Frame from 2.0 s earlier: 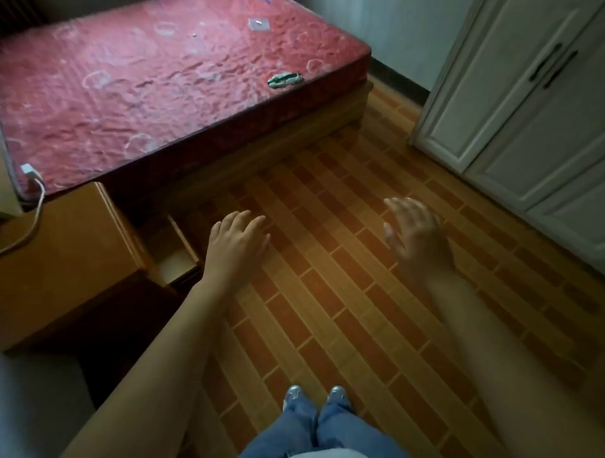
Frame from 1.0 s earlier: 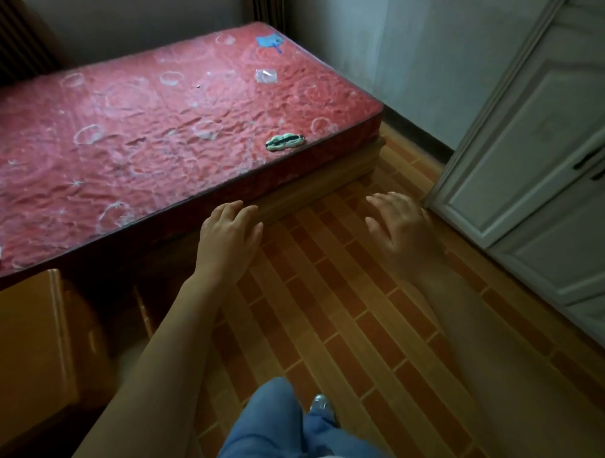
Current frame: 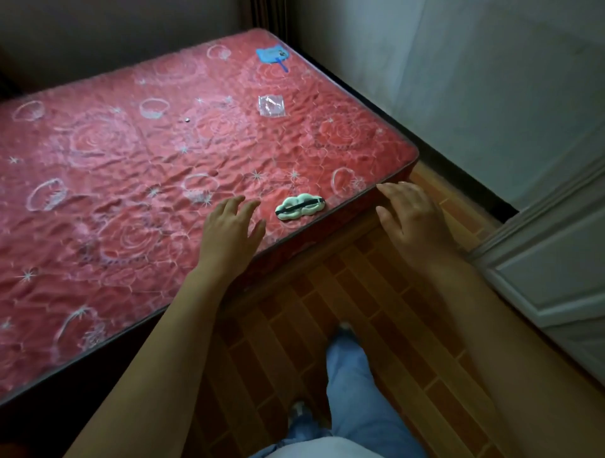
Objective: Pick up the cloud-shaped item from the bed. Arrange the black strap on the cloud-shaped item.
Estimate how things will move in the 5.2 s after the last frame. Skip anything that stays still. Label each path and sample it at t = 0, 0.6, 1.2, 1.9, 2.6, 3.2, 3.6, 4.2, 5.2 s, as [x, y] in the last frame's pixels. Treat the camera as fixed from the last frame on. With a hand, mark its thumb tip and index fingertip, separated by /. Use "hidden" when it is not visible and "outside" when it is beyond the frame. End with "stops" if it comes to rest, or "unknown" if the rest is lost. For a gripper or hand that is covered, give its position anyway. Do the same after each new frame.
pale green cloud-shaped eye mask with black strap: [300, 206] [300, 206] [300, 206] [300, 206] [299, 206] [297, 177] [294, 117] [298, 63] [304, 47]
left hand: [262, 221]/[256, 200] [283, 133]/[271, 122] [282, 139]/[274, 127] [281, 196]/[276, 190] [280, 212]/[276, 213] [274, 182]/[276, 185] [265, 119]/[270, 123] [268, 67]/[274, 72] [293, 40]/[291, 33]
right hand: [379, 208]/[381, 187] [351, 113]/[349, 102] [334, 123]/[331, 114] [319, 193]/[318, 186] [317, 203]/[319, 200] [317, 173]/[318, 172] [318, 113]/[319, 111] [318, 53]/[313, 56] [308, 62]/[306, 21]

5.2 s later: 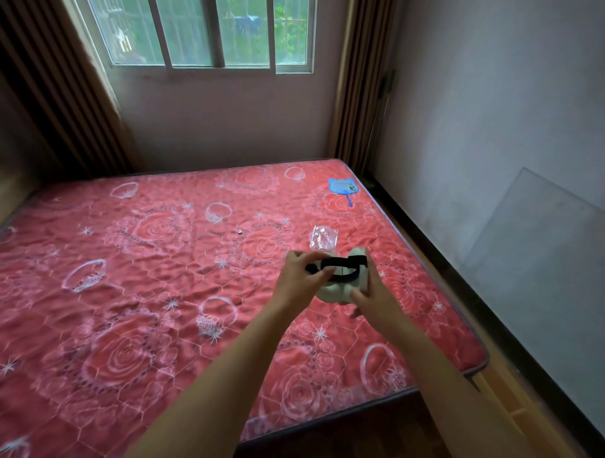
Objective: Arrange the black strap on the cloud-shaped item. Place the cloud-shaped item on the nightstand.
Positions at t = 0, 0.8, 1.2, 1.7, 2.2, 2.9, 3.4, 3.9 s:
pale green cloud-shaped eye mask with black strap: [344, 278] [349, 267] [363, 266] [351, 267] [366, 261] [335, 262] [257, 259] [112, 293]
left hand: [332, 267]/[333, 256] [295, 239]/[312, 237] [265, 247]/[277, 241] [312, 249]/[310, 261] [270, 248]/[268, 255] [281, 257]/[286, 259] [223, 246]/[232, 254] [44, 300]/[53, 307]
right hand: [345, 290]/[356, 245] [350, 266]/[348, 258] [366, 263]/[358, 256] [353, 265]/[352, 257] [369, 258]/[362, 250] [349, 257]/[335, 251] [267, 255]/[269, 249] [132, 280]/[130, 280]

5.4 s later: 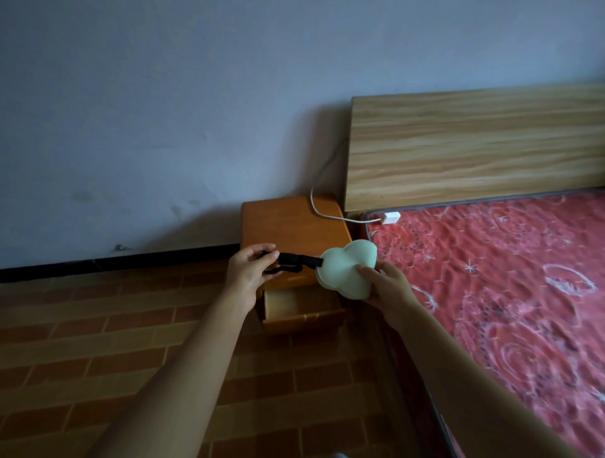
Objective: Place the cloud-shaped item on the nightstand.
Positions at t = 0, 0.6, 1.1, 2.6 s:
pale green cloud-shaped eye mask with black strap: [347, 269] [326, 195] [311, 192] [308, 225]
left hand: [278, 256]/[275, 248] [284, 185]/[284, 179] [278, 178]/[279, 174] [288, 210]/[290, 207]
right hand: [356, 265]/[359, 263] [332, 193]/[336, 197] [315, 190]/[323, 195] [316, 224]/[322, 229]

